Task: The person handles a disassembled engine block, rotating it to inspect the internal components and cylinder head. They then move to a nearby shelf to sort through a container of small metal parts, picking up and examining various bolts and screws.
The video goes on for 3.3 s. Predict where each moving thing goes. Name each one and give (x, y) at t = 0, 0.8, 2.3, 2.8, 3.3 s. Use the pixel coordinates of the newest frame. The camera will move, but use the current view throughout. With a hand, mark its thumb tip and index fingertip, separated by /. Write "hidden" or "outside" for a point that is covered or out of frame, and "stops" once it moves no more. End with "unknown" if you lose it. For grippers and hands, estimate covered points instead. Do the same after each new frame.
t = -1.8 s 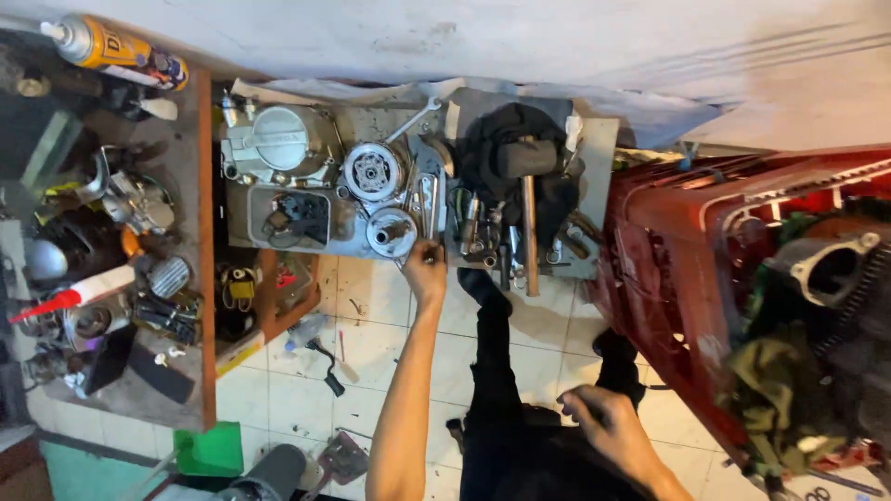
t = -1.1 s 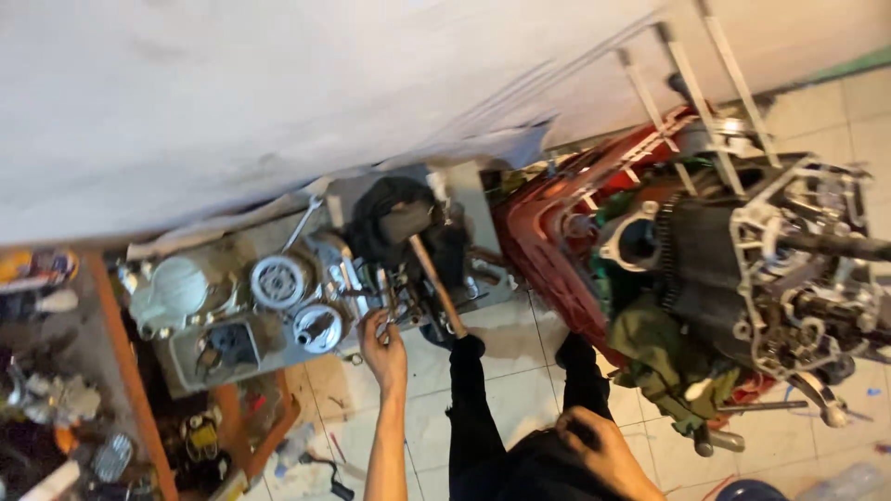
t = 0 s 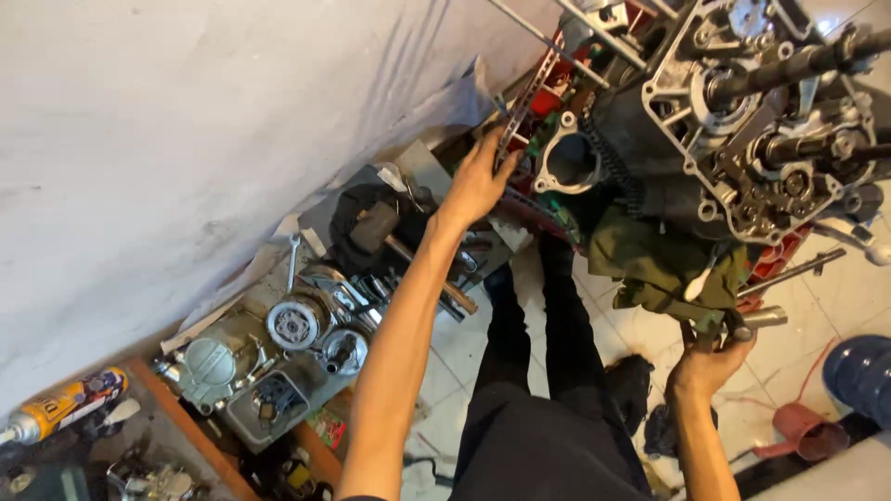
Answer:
engine block with long studs: (745, 125) (726, 125) (755, 108) (726, 107) (777, 135)
red plastic crate: (557, 139) (523, 142) (569, 151) (554, 157) (588, 190)
olive green rag: (661, 267) (683, 263) (774, 223) (755, 213) (792, 250)
left hand: (514, 155)/(502, 126) (520, 200)/(496, 177) (603, 221)/(582, 211) (605, 226)/(584, 221) (627, 281)/(606, 270)
right hand: (708, 322)/(736, 317) (778, 281)/(772, 275) (820, 214)/(802, 219) unknown

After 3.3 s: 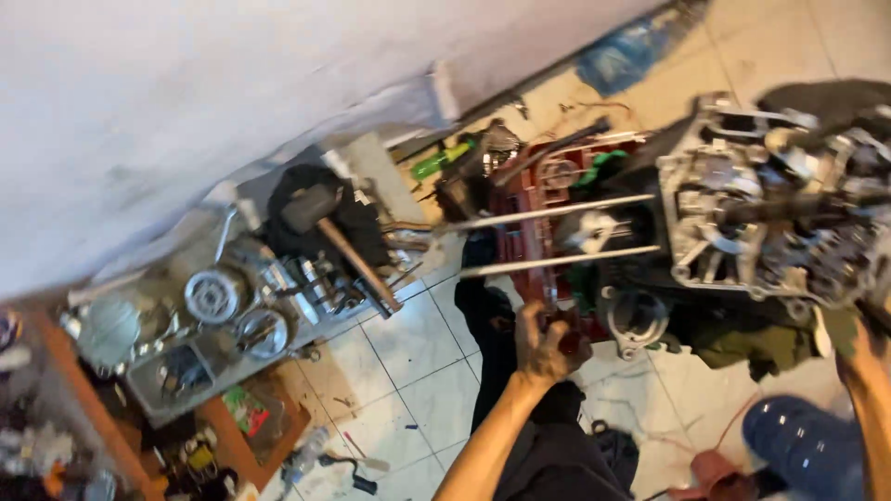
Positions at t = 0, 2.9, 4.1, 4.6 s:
engine block with long studs: (759, 216) (792, 195) hidden hidden
red plastic crate: (564, 237) (575, 243) (631, 174) (631, 174)
left hand: (584, 339)/(564, 325) (480, 218)/(492, 188) (430, 322)/(420, 319) (334, 384)/(330, 383)
right hand: (875, 311)/(859, 326) (875, 221)/outside (604, 331)/(596, 321) (427, 315)/(418, 305)

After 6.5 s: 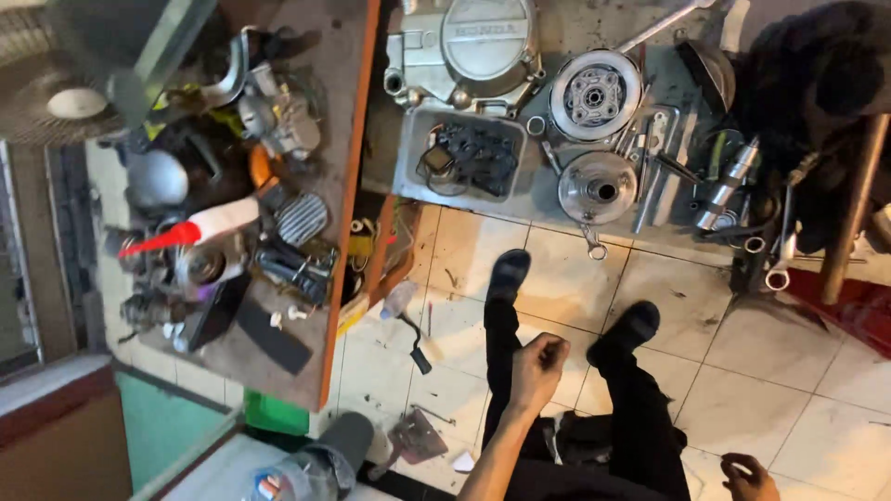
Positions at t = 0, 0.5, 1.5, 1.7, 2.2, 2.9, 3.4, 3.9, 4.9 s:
dark cylinder gasket: (480, 150) (480, 150) (480, 150) (480, 150) (526, 162) (490, 172) (459, 176) (465, 173) (468, 172)
left hand: (569, 349)/(565, 348) (461, 271)/(465, 268) (469, 181)/(462, 184) (513, 184)/(517, 155) (502, 192)/(497, 181) (492, 223)/(479, 226) (473, 225)/(462, 221) (478, 223)/(470, 214) (482, 235)/(468, 195)
right hand: (717, 452)/(720, 444) (640, 415)/(645, 401) (579, 402)/(580, 396) (573, 403)/(573, 398) (596, 421)/(597, 416) (554, 269)/(554, 252) (496, 188)/(490, 165) (517, 213)/(502, 184) (528, 193)/(526, 181)

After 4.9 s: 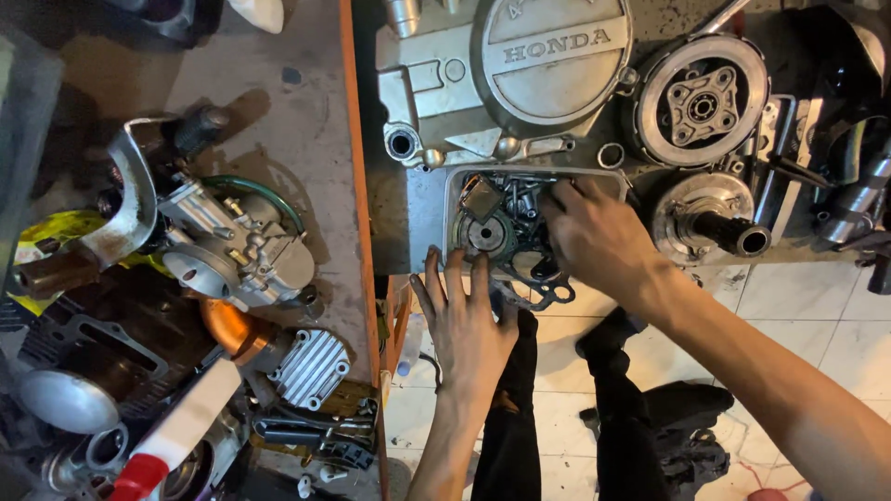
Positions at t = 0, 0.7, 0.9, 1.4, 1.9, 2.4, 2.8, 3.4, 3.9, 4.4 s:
dark cylinder gasket: (532, 283) (532, 283) (532, 283) (532, 283) (532, 283) (564, 267) (549, 295) stops
small round metal sprocket: (484, 234) (484, 234) (484, 234) (484, 234) (508, 240) hidden hidden hidden hidden hidden
left hand: (514, 308)/(478, 257) (506, 302)/(481, 262) (508, 309)/(500, 263) (506, 311)/(487, 281) (510, 307)/(495, 277) (602, 318)/(569, 268) (598, 331)/(581, 292) (577, 327)/(566, 291) (574, 323)/(563, 292) (579, 333)/(570, 306)
right hand: (561, 233)/(550, 213) (589, 236)/(589, 216) (586, 244)/(583, 217) (521, 255)/(508, 231) (537, 261)/(502, 234) (589, 214)/(592, 189) (536, 244)/(491, 221) (537, 233)/(498, 205) (505, 242)/(501, 185) (504, 255)/(485, 216)

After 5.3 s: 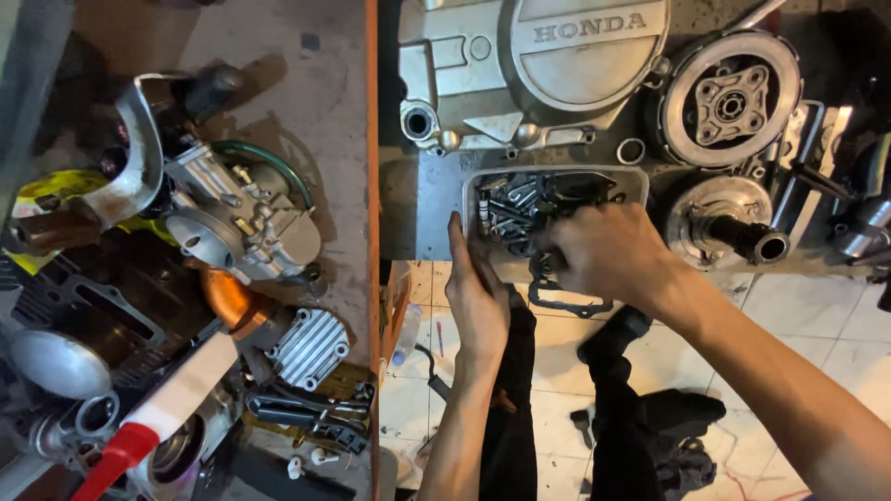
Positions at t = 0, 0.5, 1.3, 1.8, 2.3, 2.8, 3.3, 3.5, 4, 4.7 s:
clear plastic container of small parts: (554, 223) (558, 225) (552, 218) (562, 220) (560, 215) (562, 214) (568, 217) (568, 217) (568, 217) (562, 204)
dark cylinder gasket: (568, 288) (568, 288) (568, 288) (568, 288) (568, 288) (568, 288) (568, 288) (591, 276) (603, 195) (789, 87)
left hand: (477, 255)/(448, 214) (482, 268)/(453, 222) (476, 254)/(471, 263) (483, 253)/(476, 262) (481, 248)/(472, 257) (477, 248)/(470, 258) (491, 268)/(461, 255) (504, 274)/(492, 255) (515, 286)/(505, 266) (597, 263)/(547, 218)
right hand: (557, 280)/(537, 243) (541, 277)/(520, 244) (524, 254)/(519, 229) (563, 269)/(544, 235) (587, 254)/(574, 232) (565, 257)/(525, 217) (625, 285)/(615, 257) (619, 305)/(596, 267) (620, 214)/(624, 176) (817, 134)/(884, 79)

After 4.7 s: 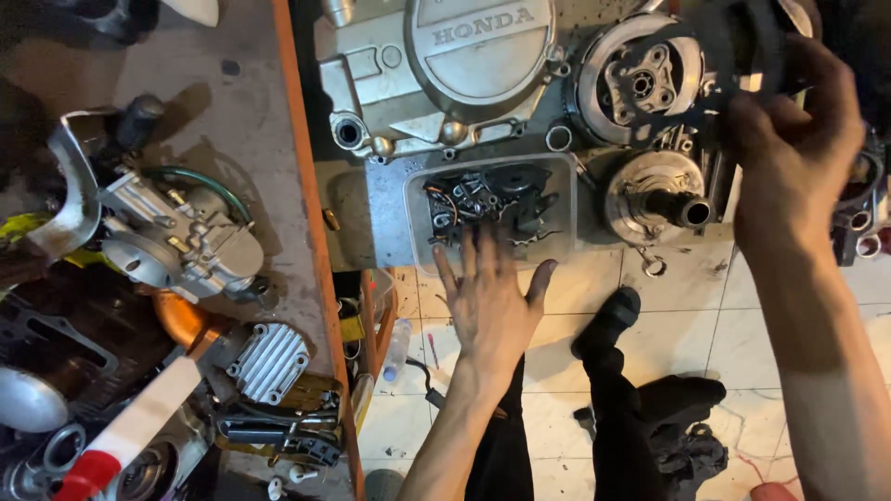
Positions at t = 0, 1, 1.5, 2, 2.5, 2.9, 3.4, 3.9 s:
dark cylinder gasket: (689, 72) (658, 82) stops
small round metal sprocket: hidden (530, 214) (491, 257) (460, 248) (468, 253) hidden hidden hidden
left hand: (549, 263)/(497, 225) (475, 230)/(464, 220) (453, 275)/(447, 264) (455, 279)/(454, 254) (491, 276)/(463, 261) (461, 236)/(441, 231) (463, 244)/(447, 232) (497, 261)/(477, 243)
right hand: (734, 111)/(784, 51) (618, 223)/(613, 210) (510, 320)/(496, 264) (487, 305)/(473, 268) (583, 272)/(582, 253) (505, 293)/(522, 245) (511, 280)/(521, 214) (538, 283)/(547, 249)

